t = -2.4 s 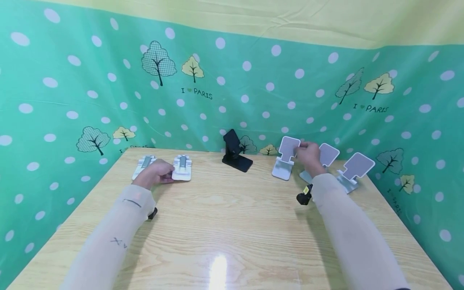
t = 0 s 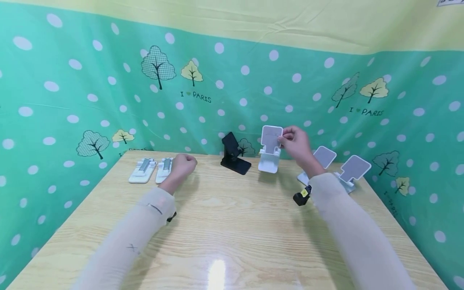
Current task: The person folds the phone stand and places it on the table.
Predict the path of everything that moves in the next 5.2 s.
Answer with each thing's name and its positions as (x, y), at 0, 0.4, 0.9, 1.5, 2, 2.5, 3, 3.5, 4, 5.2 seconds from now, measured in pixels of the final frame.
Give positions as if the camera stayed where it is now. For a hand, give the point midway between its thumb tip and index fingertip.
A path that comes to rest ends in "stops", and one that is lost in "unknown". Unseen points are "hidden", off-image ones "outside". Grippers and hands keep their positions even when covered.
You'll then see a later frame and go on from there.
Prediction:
white folding phone stand: (270, 150) (258, 149) (244, 154) (241, 154) (242, 155) (241, 155) (243, 158) (244, 158) (244, 159) (239, 159)
left hand: (187, 164) (207, 165) (231, 166) (231, 160) (231, 161) (231, 163) (232, 165) (233, 166) (233, 166) (229, 164)
right hand: (279, 135) (265, 134) (249, 139) (247, 139) (246, 139) (245, 139) (247, 141) (249, 142) (251, 144) (246, 141)

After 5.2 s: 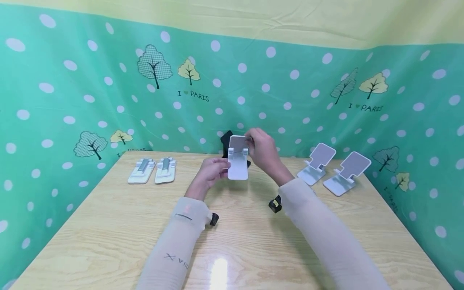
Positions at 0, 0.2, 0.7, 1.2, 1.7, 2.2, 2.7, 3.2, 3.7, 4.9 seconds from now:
left hand: (228, 164) (227, 163) (227, 163) (227, 161) (226, 160) (225, 160) (222, 158) stops
right hand: (244, 139) (244, 140) (244, 142) (246, 142) (242, 148) (240, 153) (238, 158) (236, 163) (233, 168) (235, 172)

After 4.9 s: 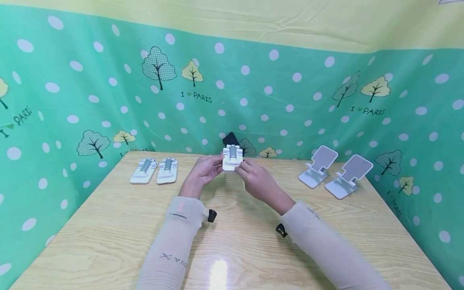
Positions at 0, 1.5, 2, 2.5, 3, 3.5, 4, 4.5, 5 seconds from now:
white folding phone stand: (232, 158) (215, 170) (205, 173) (197, 173) (192, 174) (191, 173) (190, 173) stops
black folding phone stand: (231, 140) (231, 140) (229, 151) (226, 150) (227, 151) (225, 151) (224, 155) stops
left hand: (222, 156) (204, 169) (194, 172) (185, 172) (180, 173) (177, 172) (175, 172) (171, 168) (171, 166)
right hand: (237, 173) (239, 148) (237, 144) (234, 144) (233, 144) (230, 143) (234, 148) stops

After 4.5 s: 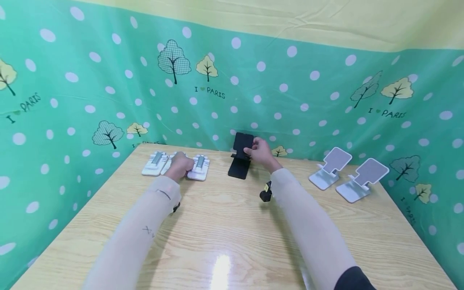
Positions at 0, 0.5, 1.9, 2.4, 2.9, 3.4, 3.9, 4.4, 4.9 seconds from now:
black folding phone stand: (241, 155) (242, 157) (242, 151) (245, 148) (246, 149) stops
left hand: (182, 163) (182, 161) (228, 156) (236, 155) (237, 156) (239, 159) stops
right hand: (246, 148) (248, 148) (247, 142) (250, 139) (252, 133) stops

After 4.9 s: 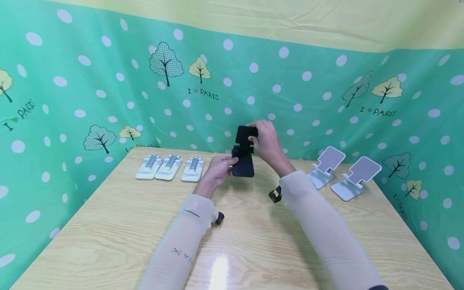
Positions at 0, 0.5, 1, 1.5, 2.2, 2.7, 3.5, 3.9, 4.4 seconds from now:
black folding phone stand: (244, 151) (243, 153) (242, 154) (241, 155) (240, 155) (239, 156) (235, 158) stops
left hand: (236, 159) (235, 159) (234, 159) (234, 159) (233, 159) (232, 158) (229, 156) (227, 154) (224, 154)
right hand: (247, 131) (247, 133) (246, 135) (246, 136) (244, 139) (243, 144) (242, 152) (241, 154) (240, 163)

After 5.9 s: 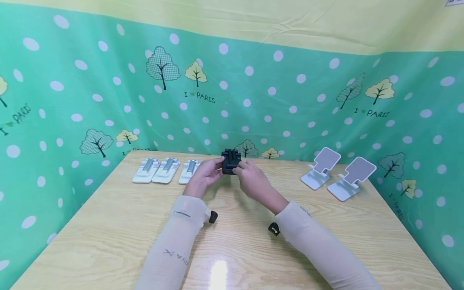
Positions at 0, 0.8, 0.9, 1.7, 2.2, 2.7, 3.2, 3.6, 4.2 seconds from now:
black folding phone stand: (231, 161) (223, 168) (221, 170) (215, 172) (210, 172) (207, 172) (204, 172) (204, 172) (207, 174)
left hand: (222, 158) (212, 165) (211, 166) (203, 167) (198, 168) (194, 168) (190, 168) (190, 168) (199, 169)
right hand: (235, 175) (273, 161) (282, 159) (338, 152) (339, 158) (337, 159) (337, 160) stops

